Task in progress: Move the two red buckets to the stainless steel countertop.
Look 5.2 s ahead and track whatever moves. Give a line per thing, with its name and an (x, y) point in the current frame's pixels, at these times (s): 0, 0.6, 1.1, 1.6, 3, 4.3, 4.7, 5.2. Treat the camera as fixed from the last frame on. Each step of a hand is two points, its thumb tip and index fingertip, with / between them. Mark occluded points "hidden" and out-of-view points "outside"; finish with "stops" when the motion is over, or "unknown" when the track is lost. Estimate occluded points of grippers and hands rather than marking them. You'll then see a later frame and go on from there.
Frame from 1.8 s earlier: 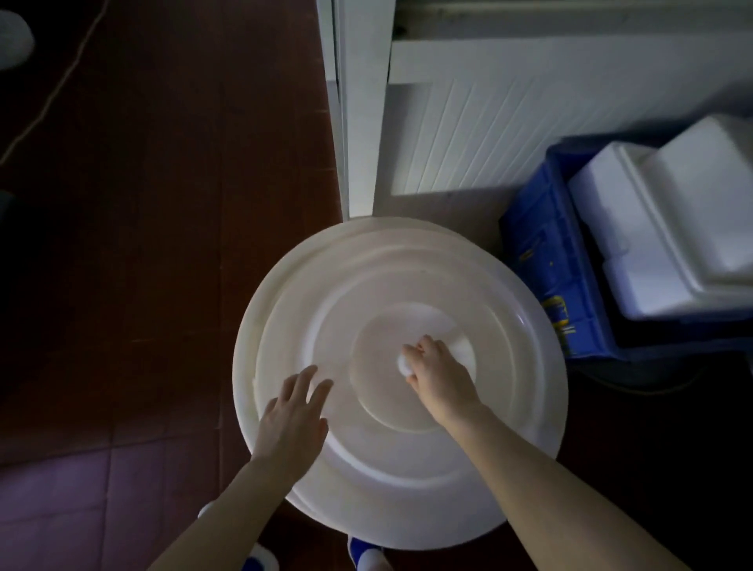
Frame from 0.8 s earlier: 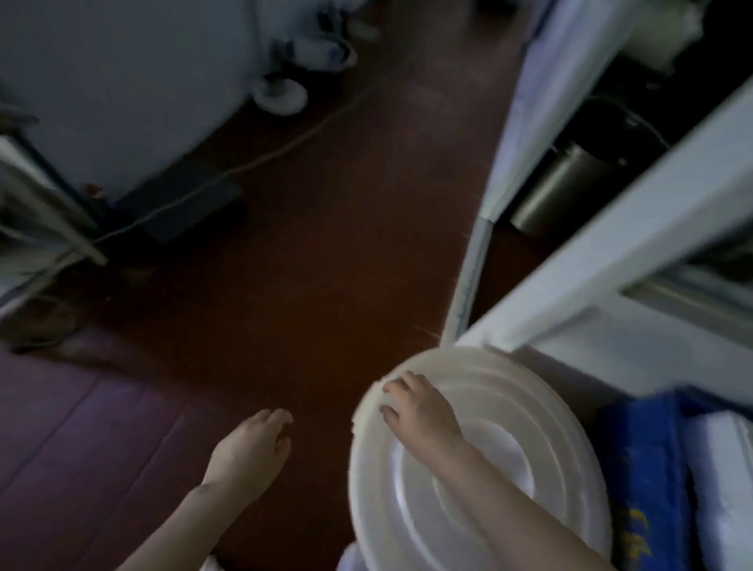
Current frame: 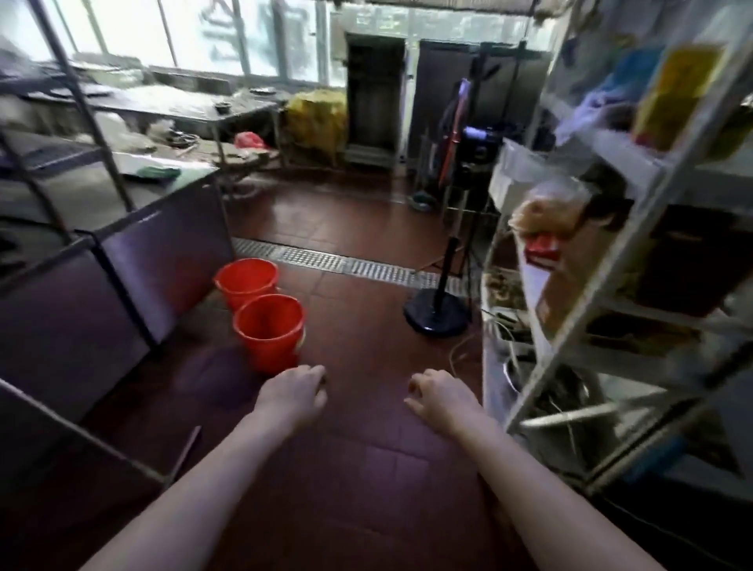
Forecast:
red plastic bucket: (271, 332) (271, 332) (271, 332) (271, 332) (274, 267) (235, 110) (203, 96) (148, 94)
left hand: (325, 386)/(323, 378) (236, 265)/(234, 266) (215, 245)/(214, 246) (225, 265)/(217, 267) (246, 263)/(231, 261) (202, 109)/(195, 103) (177, 100)/(173, 93) (130, 101)/(123, 95)
right hand: (403, 397)/(410, 386) (306, 247)/(308, 244) (271, 234)/(275, 235) (272, 241)/(273, 242) (299, 240)/(294, 234) (251, 92)/(249, 88) (210, 84)/(206, 79) (143, 84)/(138, 82)

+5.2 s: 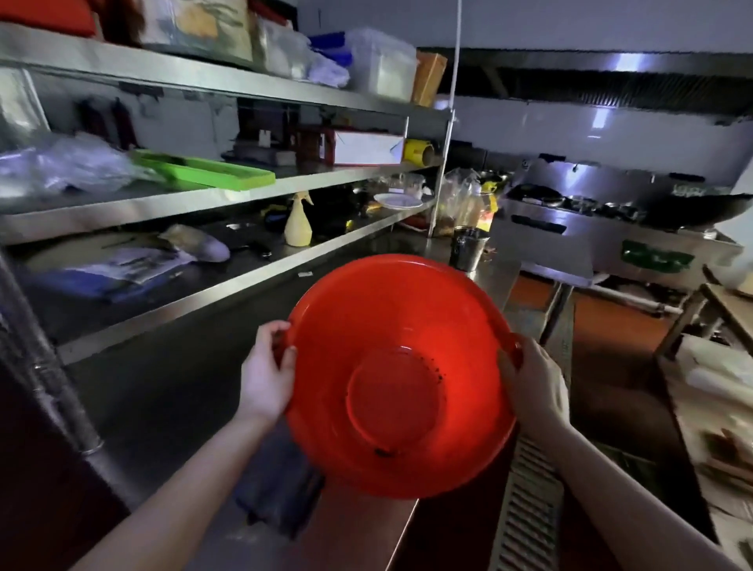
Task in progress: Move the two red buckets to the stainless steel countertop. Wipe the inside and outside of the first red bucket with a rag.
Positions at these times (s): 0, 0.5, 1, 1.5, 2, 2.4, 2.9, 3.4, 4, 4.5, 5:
red plastic bucket: (400, 377) (359, 310) (341, 312) (344, 309) (344, 309) (344, 309) (344, 309) (346, 317) (320, 315) (288, 333) (288, 326)
dark gray rag: (280, 483) (280, 483) (280, 483) (280, 483) (286, 465) (305, 466) (433, 354) (421, 278) (383, 307) (359, 308) (361, 320)
left hand: (292, 350)/(289, 330) (277, 309)/(267, 297) (275, 328)/(261, 327) (294, 449)/(276, 446) (271, 493)/(243, 509) (300, 471)/(295, 455) (432, 313)/(430, 307) (353, 321)/(337, 302) (341, 324)/(326, 315) (299, 337)/(277, 336) (336, 346)/(324, 337)
right hand: (496, 351)/(506, 339) (412, 277)/(411, 270) (371, 262)/(369, 262) (415, 345)/(420, 357) (326, 467)/(308, 446) (320, 441)/(298, 417) (420, 328)/(409, 315) (429, 264)/(420, 253) (374, 280)/(376, 297) (347, 282)/(348, 298) (333, 308)/(346, 324)

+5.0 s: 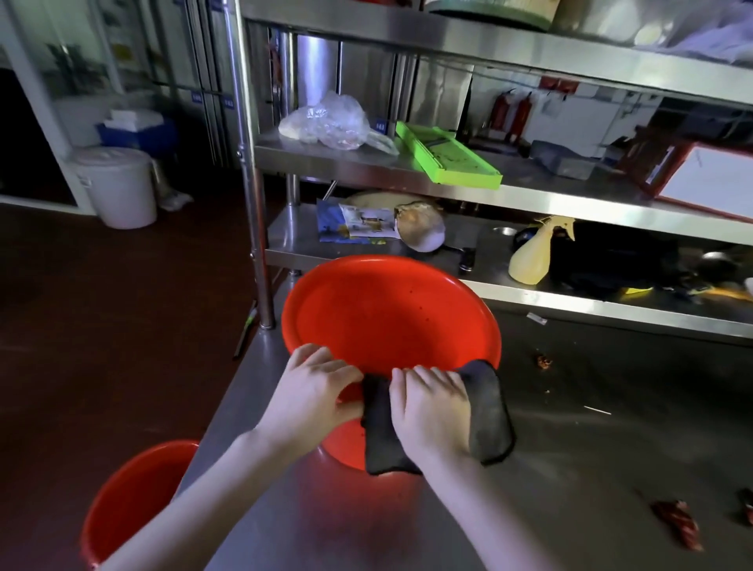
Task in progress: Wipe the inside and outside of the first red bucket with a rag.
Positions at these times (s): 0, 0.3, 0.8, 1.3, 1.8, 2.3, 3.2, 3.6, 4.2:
red plastic bucket: (388, 351) (392, 354) (367, 357) (372, 359) (372, 360) (355, 357) stops
dark gray rag: (438, 418) (476, 391) (428, 410) (445, 412) (463, 386) (407, 413) (416, 404) (426, 403) (440, 377)
left hand: (364, 414)/(361, 392) (323, 374)/(337, 353) (346, 417)/(341, 382) (338, 418)/(336, 394) (296, 385)/(313, 363) (333, 416)/(327, 386) (274, 384)/(279, 356) (302, 392)/(300, 370) (306, 392)/(306, 368)
right hand: (401, 371)/(406, 403) (461, 348)/(460, 365) (409, 373)/(416, 400) (426, 371)/(429, 399) (449, 349)/(449, 363) (381, 374)/(388, 404) (389, 367)/(399, 395) (410, 362)/(414, 392) (428, 342)/(430, 363)

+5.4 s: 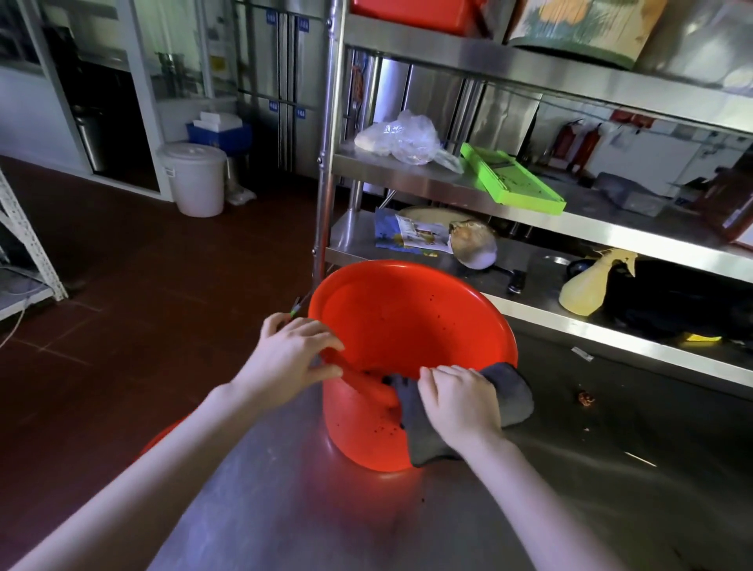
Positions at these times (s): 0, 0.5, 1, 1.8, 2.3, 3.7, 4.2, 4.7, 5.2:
red plastic bucket: (406, 359) (410, 356) (395, 356) (389, 359) (349, 371) (364, 375) (360, 364) (367, 373) (386, 377)
dark gray rag: (461, 410) (447, 421) (469, 390) (408, 465) (377, 469) (346, 448) (339, 397) (370, 394) (329, 433)
left hand: (346, 374)/(345, 348) (372, 401)/(368, 377) (354, 391)/(350, 367) (281, 383)/(255, 337) (259, 404)/(219, 380) (282, 424)/(237, 399) (278, 419)/(236, 402) (279, 420)/(244, 399) (247, 397)/(223, 377)
right hand: (429, 370)/(435, 399) (405, 374)/(407, 402) (459, 355)/(459, 382) (375, 500)/(376, 474) (345, 494)/(349, 480) (321, 435)/(331, 413) (322, 386)/(332, 365) (352, 381)/(366, 368) (311, 427)/(318, 401)

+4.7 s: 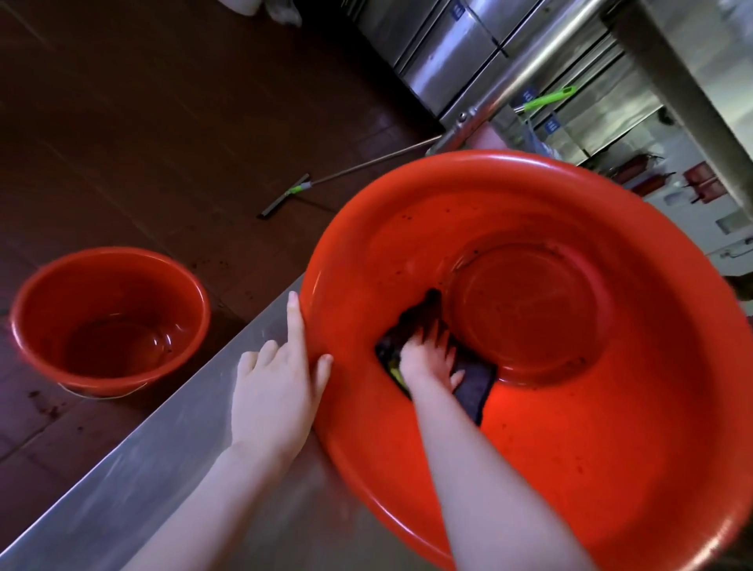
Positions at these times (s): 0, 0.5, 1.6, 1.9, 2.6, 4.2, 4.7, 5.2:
red plastic bucket: (524, 359) (509, 363) (539, 354) (536, 352) (538, 353) (564, 389) (541, 357) (535, 376)
dark gray rag: (435, 359) (382, 396) (440, 361) (435, 349) (450, 345) (440, 393) (423, 368) (437, 402)
left hand: (327, 350)/(284, 292) (305, 297)/(278, 241) (360, 381)/(331, 307) (362, 382)/(335, 310) (359, 358)/(326, 297) (375, 402)/(353, 332) (386, 433)/(335, 372) (342, 348)/(368, 310)
right hand: (421, 332)/(438, 321) (359, 376)/(375, 340) (424, 334)/(438, 317) (419, 323)/(436, 306) (434, 318)/(445, 311) (419, 373)/(433, 348) (396, 353)/(415, 321) (402, 389)/(416, 354)

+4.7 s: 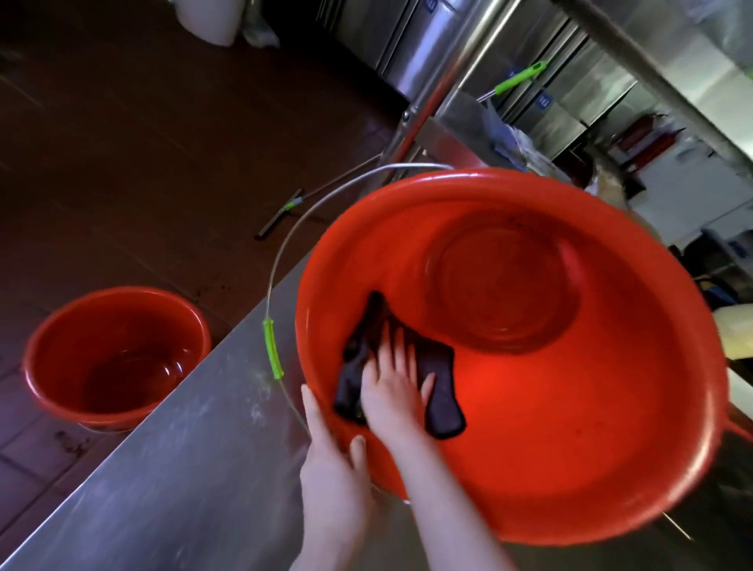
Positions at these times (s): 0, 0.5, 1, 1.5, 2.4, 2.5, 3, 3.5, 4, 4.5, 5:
red plastic bucket: (509, 347) (502, 368) (507, 344) (499, 353) (499, 335) (502, 333) (553, 394) (552, 390) (533, 377) (523, 357) (528, 371)
dark gray rag: (398, 371) (414, 404) (444, 347) (423, 376) (423, 331) (424, 329) (467, 413) (481, 380) (407, 381) (429, 370) (457, 403)
left hand: (358, 441)/(300, 386) (300, 363)/(321, 323) (323, 392)/(329, 350) (332, 421)/(333, 383) (336, 424)/(339, 390) (326, 377)/(330, 353) (362, 411)/(363, 396) (391, 437)/(378, 425) (384, 449)/(365, 430) (355, 350)/(355, 304) (365, 383)/(369, 351)
right hand: (368, 360)/(386, 325) (376, 395)/(390, 358) (414, 323)/(430, 313) (394, 353)/(412, 330) (397, 312)/(411, 295) (397, 313)/(411, 296) (436, 383)/(451, 363) (452, 357)/(467, 345) (374, 366)/(398, 336) (395, 367)/(405, 331) (418, 395)/(424, 358)

